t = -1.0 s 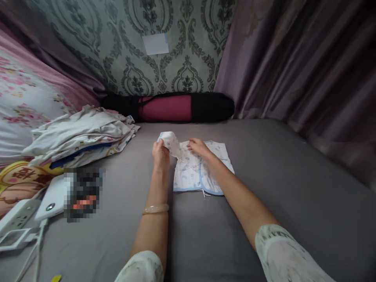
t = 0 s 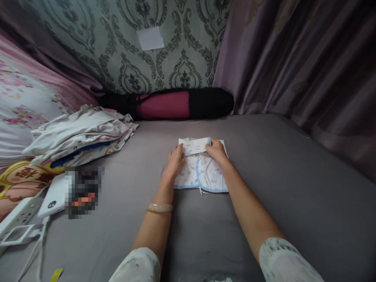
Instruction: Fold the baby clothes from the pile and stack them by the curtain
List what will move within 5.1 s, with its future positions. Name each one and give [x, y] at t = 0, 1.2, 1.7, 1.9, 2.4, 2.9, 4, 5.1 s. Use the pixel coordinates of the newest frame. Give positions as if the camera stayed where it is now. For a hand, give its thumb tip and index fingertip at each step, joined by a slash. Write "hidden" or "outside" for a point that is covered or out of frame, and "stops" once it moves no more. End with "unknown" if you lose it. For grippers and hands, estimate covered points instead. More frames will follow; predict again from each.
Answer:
right hand: [207, 145]/[205, 146] [186, 151]/[187, 143] [179, 148]/[181, 140] [176, 150]/[179, 141] [187, 148]/[188, 140] [197, 146]/[200, 139] [200, 156]/[198, 147] [231, 185]/[228, 176]

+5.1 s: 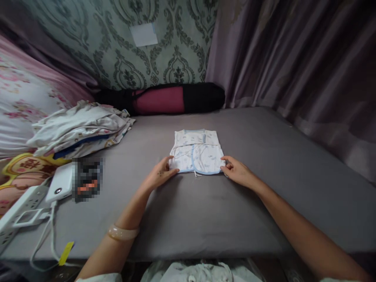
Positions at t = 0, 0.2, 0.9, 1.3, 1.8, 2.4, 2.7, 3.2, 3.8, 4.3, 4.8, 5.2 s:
white baby shirt with blue trim: [197, 152] [196, 151] [197, 142] [197, 139] stops
left hand: [177, 169]/[174, 159] [168, 171]/[176, 161] [173, 143]/[177, 143] [174, 135]/[177, 135] [175, 133]/[176, 135] [175, 132]/[174, 135] [175, 131]/[171, 131] [193, 137]/[193, 137] [194, 135]/[193, 132] [193, 138]/[191, 133] [193, 137]/[191, 132] [190, 137]/[186, 133]
right hand: [221, 167]/[220, 161] [228, 173]/[219, 165] [219, 141]/[217, 139] [217, 132]/[215, 130] [217, 132]/[216, 131] [215, 130]/[217, 132] [214, 129]/[217, 130] [198, 133]/[198, 132] [200, 131]/[197, 130] [195, 139]/[193, 133] [195, 138]/[196, 133] [197, 138]/[200, 132]

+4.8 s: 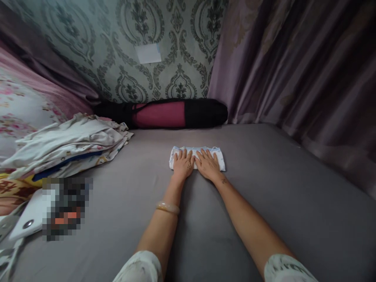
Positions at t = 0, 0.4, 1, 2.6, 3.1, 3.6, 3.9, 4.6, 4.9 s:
left hand: [194, 157]/[191, 151] [190, 157]/[186, 151] [182, 155]/[177, 149] [171, 155]/[175, 150] [168, 155]/[172, 149] [165, 155]/[168, 149] [165, 154]/[166, 149] [189, 157]/[191, 151] [188, 155]/[190, 150]
right hand: [196, 159]/[197, 151] [198, 158]/[201, 151] [209, 155]/[214, 148] [188, 156]/[189, 149] [182, 157]/[184, 149] [174, 158]/[176, 150] [169, 157]/[171, 149] [193, 157]/[193, 150] [196, 156]/[197, 148]

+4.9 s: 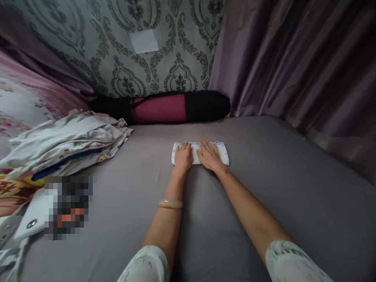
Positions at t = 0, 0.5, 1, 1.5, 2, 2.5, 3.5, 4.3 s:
white baby shirt with blue trim: [199, 153] [199, 153] [200, 153] [199, 153] [200, 152] [201, 168] [199, 175] [199, 175]
left hand: [190, 150]/[192, 145] [187, 150]/[183, 143] [180, 147]/[183, 144] [179, 147]/[182, 145] [179, 145]/[178, 143] [170, 173]/[178, 167] [197, 174]/[197, 163] [198, 174]/[199, 164]
right hand: [198, 150]/[199, 142] [209, 147]/[214, 141] [217, 145]/[214, 144] [215, 145]/[213, 142] [221, 143]/[217, 141] [232, 168]/[223, 169] [202, 176]/[197, 162] [202, 174]/[199, 162]

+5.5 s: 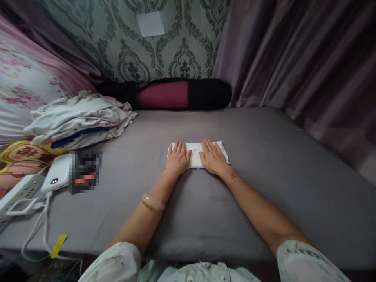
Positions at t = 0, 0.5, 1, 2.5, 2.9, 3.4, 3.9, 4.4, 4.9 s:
white baby shirt with blue trim: [197, 154] [197, 154] [197, 154] [197, 154] [197, 154] [197, 154] [196, 156] [196, 157] [217, 151]
left hand: [191, 151]/[186, 144] [187, 151]/[180, 144] [181, 151]/[175, 143] [159, 140]/[162, 136] [160, 140]/[163, 137] [164, 142]/[166, 140] [171, 149]/[168, 156] [176, 154]/[170, 158] [199, 138]/[194, 135]
right hand: [201, 153]/[202, 142] [205, 152]/[208, 143] [212, 150]/[216, 142] [183, 149]/[186, 141] [176, 150]/[179, 142] [169, 155]/[169, 144] [227, 149]/[226, 152] [218, 151]/[219, 156] [238, 156]/[237, 157]

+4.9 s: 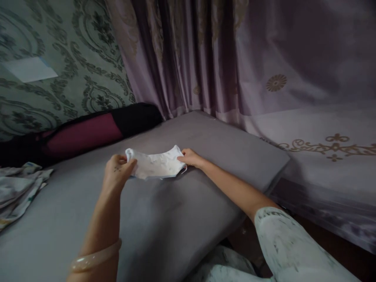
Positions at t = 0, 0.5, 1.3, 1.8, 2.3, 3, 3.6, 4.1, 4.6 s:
white baby shirt with blue trim: [156, 164] [220, 141] [229, 139] [227, 140] [208, 143] stops
cream baby garment: [12, 186] [12, 186] [12, 186] [12, 186] [12, 186] [12, 186] outside outside outside
left hand: [134, 161]/[130, 160] [204, 143]/[204, 139] [221, 143]/[220, 142] [226, 148]/[225, 151] unknown
right hand: [179, 159]/[179, 159] [237, 135]/[233, 134] [247, 128]/[244, 125] [241, 133]/[241, 130] [201, 148]/[197, 143] [167, 165]/[163, 163] stops

